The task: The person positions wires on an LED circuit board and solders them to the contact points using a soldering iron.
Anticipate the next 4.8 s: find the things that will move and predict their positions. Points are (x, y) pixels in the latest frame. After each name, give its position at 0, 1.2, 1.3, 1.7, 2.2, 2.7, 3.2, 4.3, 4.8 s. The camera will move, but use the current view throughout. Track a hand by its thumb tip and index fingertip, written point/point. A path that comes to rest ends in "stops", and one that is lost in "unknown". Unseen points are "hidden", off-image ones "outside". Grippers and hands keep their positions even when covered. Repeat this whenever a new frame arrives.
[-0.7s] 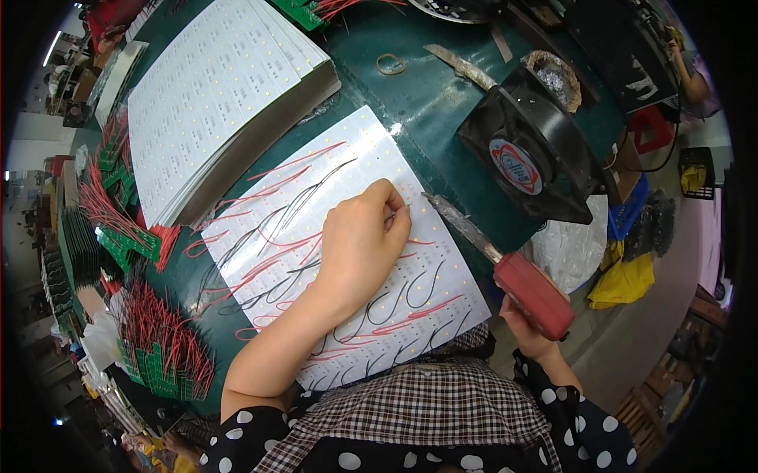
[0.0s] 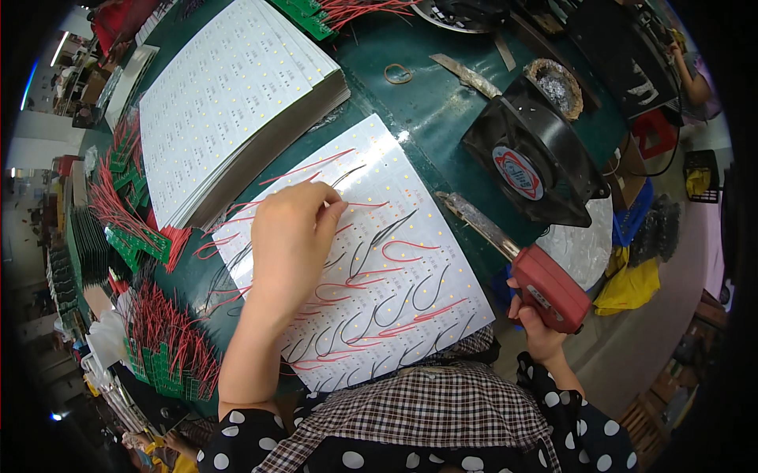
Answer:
red soldering gun: (539, 280) (524, 266) (523, 264) (515, 272) (539, 279) (547, 282) (551, 284) (549, 285) (536, 285)
thin red wire: (353, 205) (394, 193) (394, 193) (393, 191) (356, 194) stops
thin red wire: hidden hidden hidden hidden hidden hidden (344, 228) (304, 223) (378, 207)
left hand: (338, 210)/(330, 206) (396, 197)/(389, 193) (395, 197)/(388, 194) (394, 197)/(385, 194) (344, 181)/(340, 176) (394, 256)/(393, 234) (336, 264)/(337, 237) (274, 225)/(266, 221) (368, 225)/(370, 219)
right hand: (513, 313)/(526, 269) (496, 301)/(503, 268) (495, 300)/(502, 269) (488, 304)/(502, 265) (506, 313)/(519, 272) (519, 312)/(533, 272) (524, 314)/(537, 277) (523, 317)/(537, 276) (512, 321)/(526, 273)

